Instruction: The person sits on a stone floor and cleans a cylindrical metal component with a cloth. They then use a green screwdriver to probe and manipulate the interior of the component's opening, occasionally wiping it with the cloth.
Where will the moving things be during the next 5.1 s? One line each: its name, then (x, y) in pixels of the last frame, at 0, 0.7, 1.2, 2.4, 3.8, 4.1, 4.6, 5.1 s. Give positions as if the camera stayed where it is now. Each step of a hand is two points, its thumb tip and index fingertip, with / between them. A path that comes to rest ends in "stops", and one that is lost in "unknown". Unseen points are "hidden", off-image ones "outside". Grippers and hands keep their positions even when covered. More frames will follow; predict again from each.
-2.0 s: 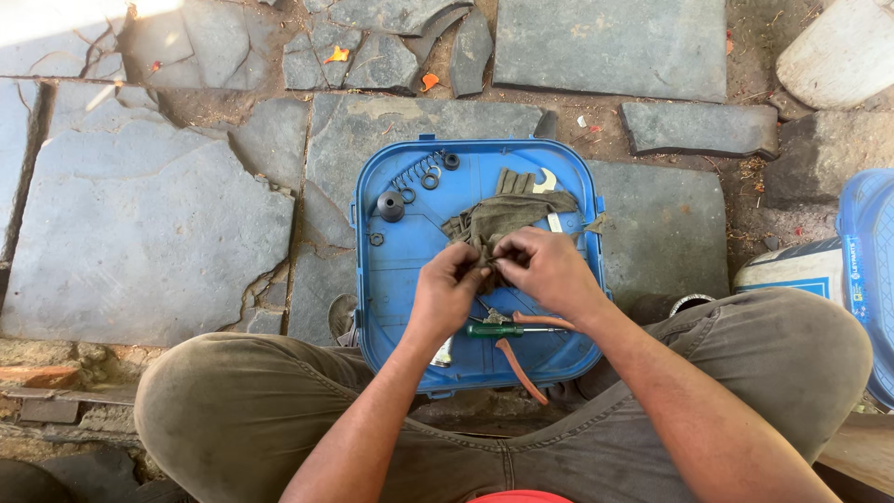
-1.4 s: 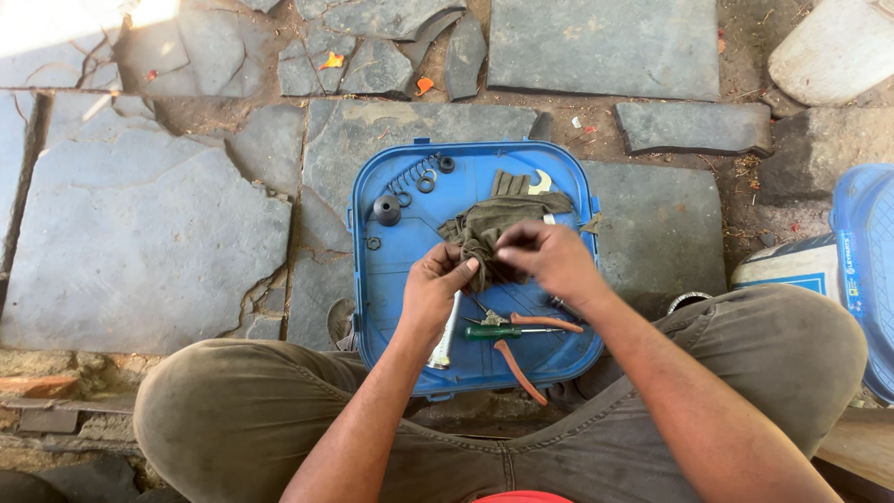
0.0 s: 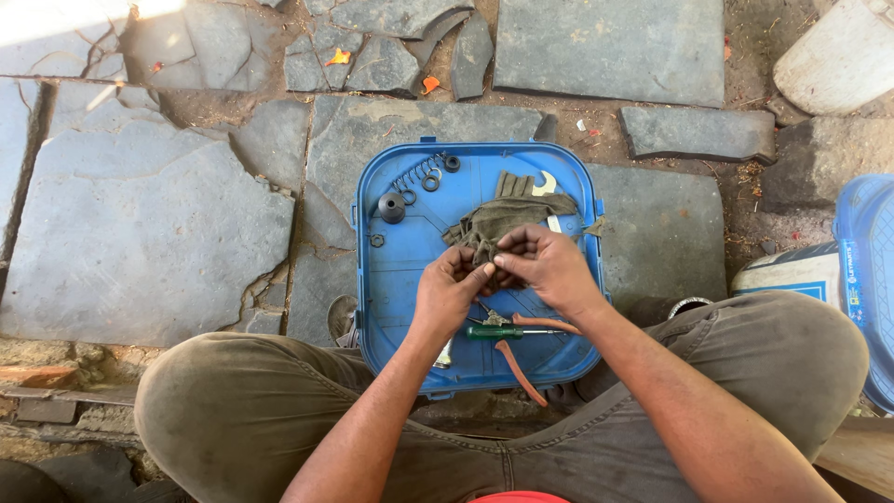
left hand: (491, 265)/(487, 264) (476, 254)/(474, 260) (493, 271)/(489, 276) (484, 262)/(480, 268) (483, 261)/(485, 272) (494, 278)/(478, 286) (494, 275)/(481, 280) (488, 270)/(482, 275)
right hand: (502, 258)/(501, 248) (512, 250)/(508, 243) (507, 274)/(506, 264) (497, 261)/(494, 254) (498, 267)/(501, 261) (505, 274)/(507, 265) (507, 269)/(509, 259) (502, 260)/(500, 248)

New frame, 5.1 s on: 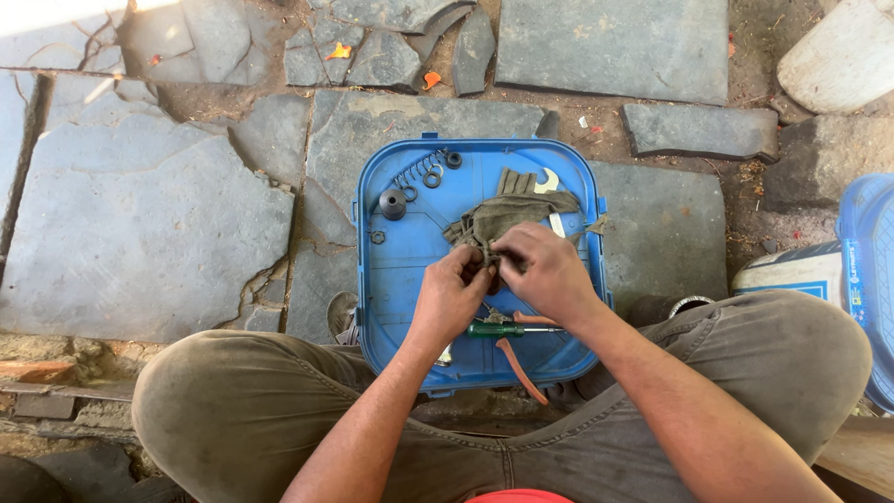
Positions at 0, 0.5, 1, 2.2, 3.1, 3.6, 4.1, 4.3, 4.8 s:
left hand: (489, 267)/(482, 273) (486, 265)/(484, 264) (491, 261)/(484, 250) (490, 269)/(488, 263) (491, 269)/(487, 266) (485, 259)/(489, 264) (482, 257)/(490, 263) (483, 256)/(491, 262) (491, 263)/(494, 270)

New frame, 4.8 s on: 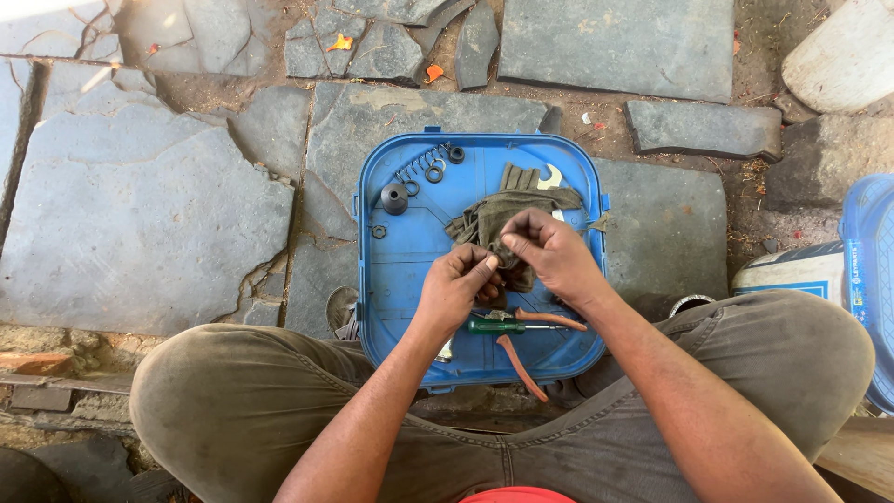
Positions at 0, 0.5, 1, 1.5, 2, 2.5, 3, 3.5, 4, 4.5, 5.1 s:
olive green cloth: (500, 214) (504, 238) (508, 234) (511, 229) (508, 229) (503, 223) (499, 219) stops
silver metal cylinder housing: (444, 349) (444, 349) (444, 349) (458, 299) (460, 298) (442, 271) (465, 267) (465, 266) (463, 265) (468, 269) (479, 281)
thin metal snap ring: (499, 256) (463, 255) (430, 254) (396, 253) stops
left hand: (492, 259)/(494, 266) (435, 245)/(428, 244) (385, 225)/(378, 229) (477, 296)/(450, 278) (478, 279)/(461, 273) (473, 251)/(462, 249) (495, 279)/(479, 244) (490, 279)/(475, 261) (484, 279)/(475, 263) (485, 283)/(477, 259) (490, 301)/(481, 281)
right hand: (504, 238)/(504, 235) (540, 214)/(539, 211) (541, 210)/(541, 209) (555, 202)/(563, 182) (534, 240)/(540, 205) (513, 258)/(519, 235) (506, 263)/(500, 240) (502, 263)/(496, 244) (489, 273)/(478, 249) (506, 255)/(507, 246) (487, 251)/(493, 250)

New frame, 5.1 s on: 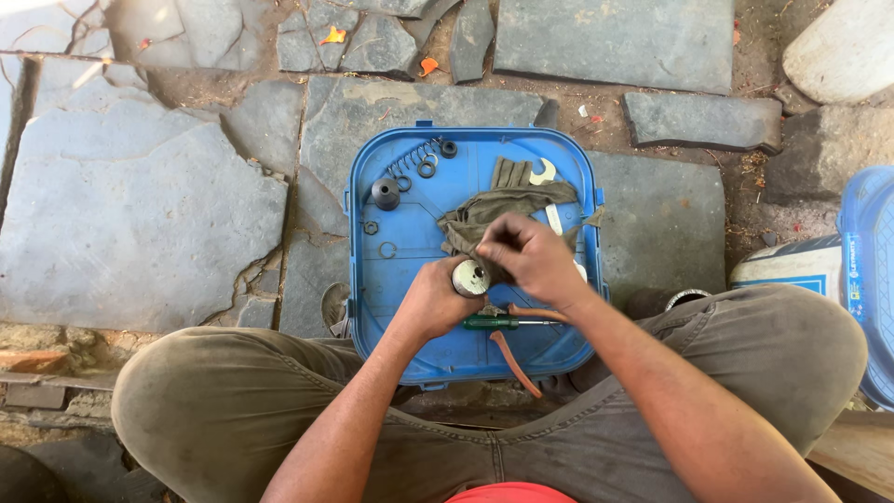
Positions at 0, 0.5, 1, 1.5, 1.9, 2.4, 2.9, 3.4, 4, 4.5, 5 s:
olive green cloth: (492, 212) (499, 217) (500, 219) (497, 219) (503, 222) (506, 221) (506, 246) (493, 313) (509, 285) (509, 285) (525, 284)
silver metal cylinder housing: (471, 278) (466, 280) (435, 281) (433, 287) (430, 285) (428, 282) (430, 261) (460, 254) (406, 240) (383, 239) (396, 221)
left hand: (484, 298)/(475, 278) (481, 296)/(475, 275) (463, 280)/(460, 270) (468, 287)/(463, 274) (457, 290)/(463, 275) (455, 286)/(460, 273) (470, 301)/(474, 287) (435, 276)/(409, 222) (412, 217)/(427, 218) (380, 215)/(401, 217) (404, 207)/(417, 203)
right hand: (481, 248)/(487, 247) (487, 273)/(490, 264) (484, 276)/(478, 265) (491, 275)/(483, 261) (485, 279)/(488, 280) (490, 278)/(487, 270) (476, 317)/(470, 311) (507, 289)/(496, 293) (548, 347)/(571, 348) (565, 323)/(578, 310) (570, 370)/(574, 349)

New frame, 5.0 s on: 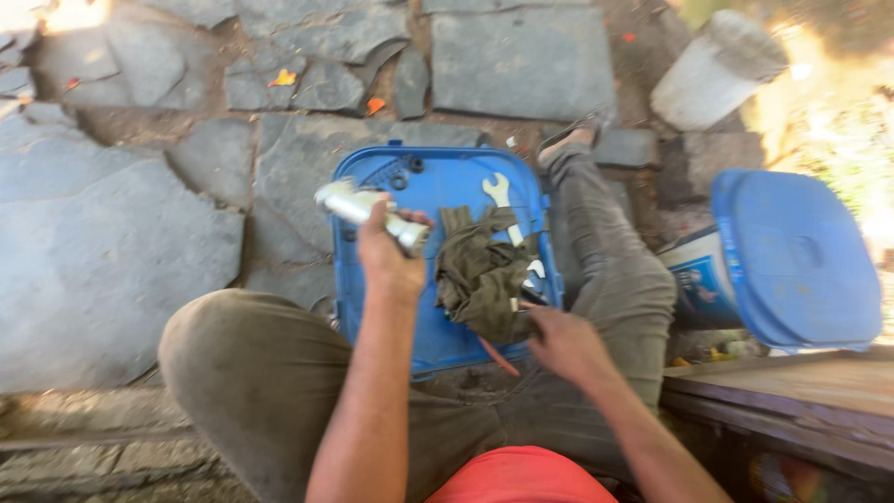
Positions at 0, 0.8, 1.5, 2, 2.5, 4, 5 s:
olive green cloth: (482, 272) (451, 248) (454, 239) (460, 244) (473, 245) (472, 252) (473, 258)
silver metal cylinder housing: (372, 217) (387, 218) (382, 204) (397, 201) (404, 196) (396, 217) (396, 214)
green-handled screwdriver: (468, 314) (468, 314) (584, 289) (523, 303) (507, 324) (509, 306) (503, 306)
left hand: (379, 202)/(389, 200) (405, 217)/(428, 213) (402, 209)/(426, 205) (411, 209)/(432, 210) (429, 208)/(433, 183) (397, 198)/(414, 204) (411, 203)/(413, 200)
right hand: (534, 336)/(533, 318) (502, 270)/(498, 259) (583, 282)/(593, 268) (528, 319)/(524, 292) (521, 339)/(510, 310) (520, 320)/(508, 288) (496, 309)/(505, 293)

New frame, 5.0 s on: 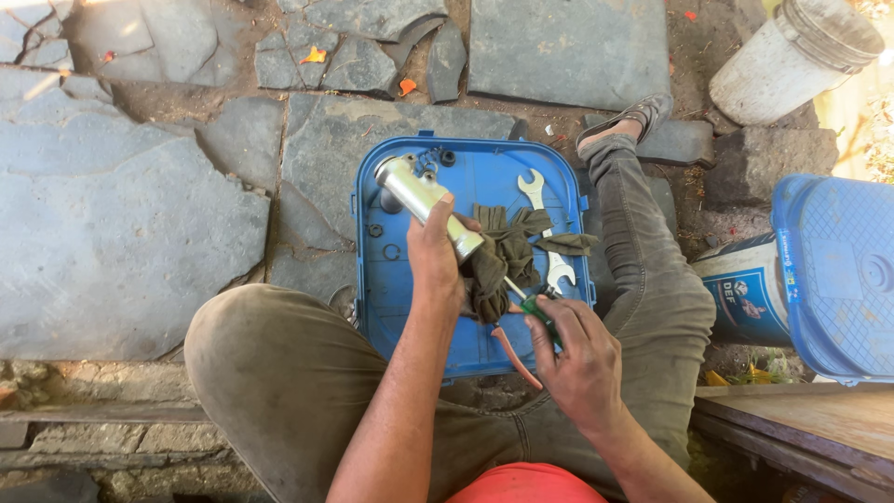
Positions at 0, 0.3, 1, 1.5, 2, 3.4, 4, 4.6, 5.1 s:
green-handled screwdriver: (535, 310) (536, 312) (536, 310) (546, 304) (539, 318) (547, 278) (526, 340) (558, 327) (547, 312)
left hand: (446, 197)/(446, 192) (448, 198)/(449, 193) (454, 195)/(453, 190) (462, 198)/(460, 193) (456, 197)/(456, 191) (457, 198)/(456, 197) (435, 197)/(447, 194) (434, 193)/(449, 198) (436, 198)/(460, 210)
right hand: (530, 317)/(542, 301) (541, 306)/(535, 296) (530, 321)/(540, 287) (547, 312)/(550, 291) (544, 308)/(528, 303) (544, 289)/(546, 259) (532, 338)/(514, 332) (566, 329)/(549, 316) (553, 317)/(538, 300)

